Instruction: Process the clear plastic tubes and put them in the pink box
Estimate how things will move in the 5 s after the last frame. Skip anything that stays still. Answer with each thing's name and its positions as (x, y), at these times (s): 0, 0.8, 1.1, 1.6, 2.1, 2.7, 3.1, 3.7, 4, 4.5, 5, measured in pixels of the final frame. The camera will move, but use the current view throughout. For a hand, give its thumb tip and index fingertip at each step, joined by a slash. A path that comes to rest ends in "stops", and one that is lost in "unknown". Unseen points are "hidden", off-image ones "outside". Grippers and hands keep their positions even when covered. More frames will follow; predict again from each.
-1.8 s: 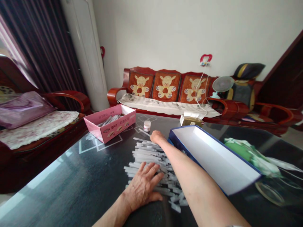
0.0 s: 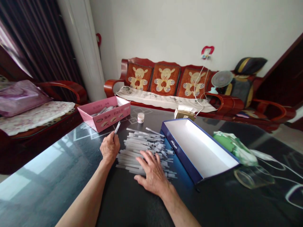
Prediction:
clear plastic tube: (116, 131) (128, 133) (128, 133) hidden hidden hidden hidden hidden hidden hidden hidden
left hand: (116, 136)/(116, 132) (125, 137)/(127, 134) (125, 137)/(127, 133) (138, 144)/(142, 141) (150, 150)/(151, 144) (153, 152)/(149, 150) stops
right hand: (137, 176)/(136, 160) (133, 187)/(136, 159) (136, 174)/(135, 161) (155, 153)/(154, 146) (160, 147)/(159, 147) (157, 150)/(156, 148) (158, 149)/(157, 151) (159, 149)/(157, 145) (158, 150)/(156, 149) (159, 149)/(156, 148) (160, 148)/(157, 150)

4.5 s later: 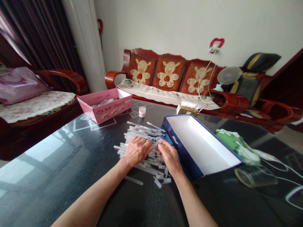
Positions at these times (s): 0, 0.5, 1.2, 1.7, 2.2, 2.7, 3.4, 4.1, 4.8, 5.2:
clear plastic tube: hidden hidden hidden hidden (127, 137) (129, 136) (149, 137) (142, 154) (140, 149) hidden
left hand: (154, 147)/(150, 146) (154, 147)/(150, 146) (153, 146)/(153, 143) (154, 148)/(157, 143) (148, 142)/(147, 141) (144, 140)/(149, 136) (144, 132)/(141, 131) (157, 145)/(154, 144) (152, 143)/(150, 144) (145, 143)/(146, 142)
right hand: (159, 144)/(157, 143) (160, 143)/(157, 145) (158, 145)/(156, 143) (156, 145)/(155, 146) (164, 144)/(170, 134) (162, 147)/(160, 144) (164, 141)/(160, 139) (163, 141)/(161, 141) (174, 138)/(170, 138) (160, 148)/(158, 144)

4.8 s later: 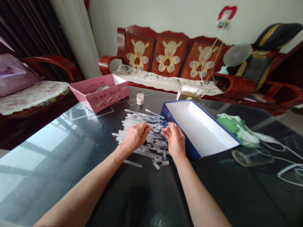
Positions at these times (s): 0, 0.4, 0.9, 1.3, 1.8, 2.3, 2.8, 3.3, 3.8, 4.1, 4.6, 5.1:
left hand: (151, 129)/(149, 130) (143, 130)/(145, 129) (124, 115)/(125, 114) (122, 115)/(123, 114) (127, 116)/(128, 115) (142, 128)/(147, 124) (141, 124)/(144, 119) (152, 132)/(151, 130) stops
right hand: (173, 123)/(169, 124) (159, 134)/(158, 130) (157, 121)/(155, 121) (149, 116)/(148, 116) (144, 117)/(142, 116) (154, 130)/(151, 127) (160, 128)/(160, 126) (156, 128)/(155, 131) (155, 132)/(155, 127) (157, 131)/(154, 131) (156, 131)/(155, 128) (155, 132)/(156, 127)

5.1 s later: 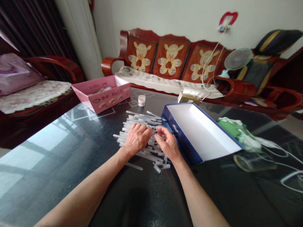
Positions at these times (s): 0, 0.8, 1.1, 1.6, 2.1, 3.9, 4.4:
clear plastic tube: hidden hidden hidden hidden (133, 129) (139, 144) (140, 144)
left hand: (153, 134)/(152, 131) (153, 134)/(151, 131) (152, 133)/(150, 131) (152, 134)/(154, 129) (153, 134)/(151, 131) (155, 135)/(155, 134) (157, 134)/(158, 137)

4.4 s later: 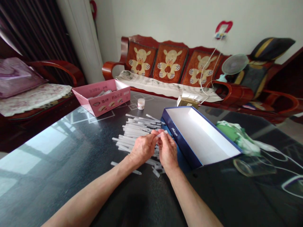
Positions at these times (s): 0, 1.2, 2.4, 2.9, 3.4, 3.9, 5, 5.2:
clear plastic tube: (154, 119) (154, 119) hidden (146, 119) hidden hidden hidden hidden
clear plastic tube: (139, 148) (132, 140) hidden hidden hidden hidden hidden hidden
left hand: (157, 138)/(157, 141) (146, 140)/(149, 139) (138, 126)/(139, 127) (140, 127)/(145, 123) (144, 129)/(147, 124) (147, 132)/(146, 130) stops
right hand: (162, 132)/(158, 131) (152, 142)/(149, 138) unknown

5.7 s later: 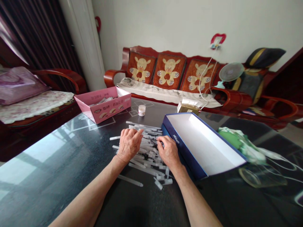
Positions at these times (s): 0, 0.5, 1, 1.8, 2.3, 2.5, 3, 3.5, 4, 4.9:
clear plastic tube: (124, 136) (143, 133) (152, 136) (139, 152) (146, 150) (141, 151) (143, 146) (130, 141) hidden hidden
left hand: (142, 136)/(144, 131) (145, 136)/(149, 138) (150, 139)/(151, 135) (152, 142)/(151, 145) (158, 141)/(157, 149) (157, 142)/(156, 148) (155, 139)/(154, 147) (144, 137)/(146, 136) (142, 140)/(145, 139) (137, 132)/(139, 132)
right hand: (159, 141)/(156, 141) (163, 134)/(160, 132) (169, 131)/(169, 131) (160, 134)/(161, 133) (162, 134)/(162, 131) (160, 133)/(160, 131) (177, 127)/(174, 126) (160, 143)/(158, 139) (162, 141)/(158, 140) unknown

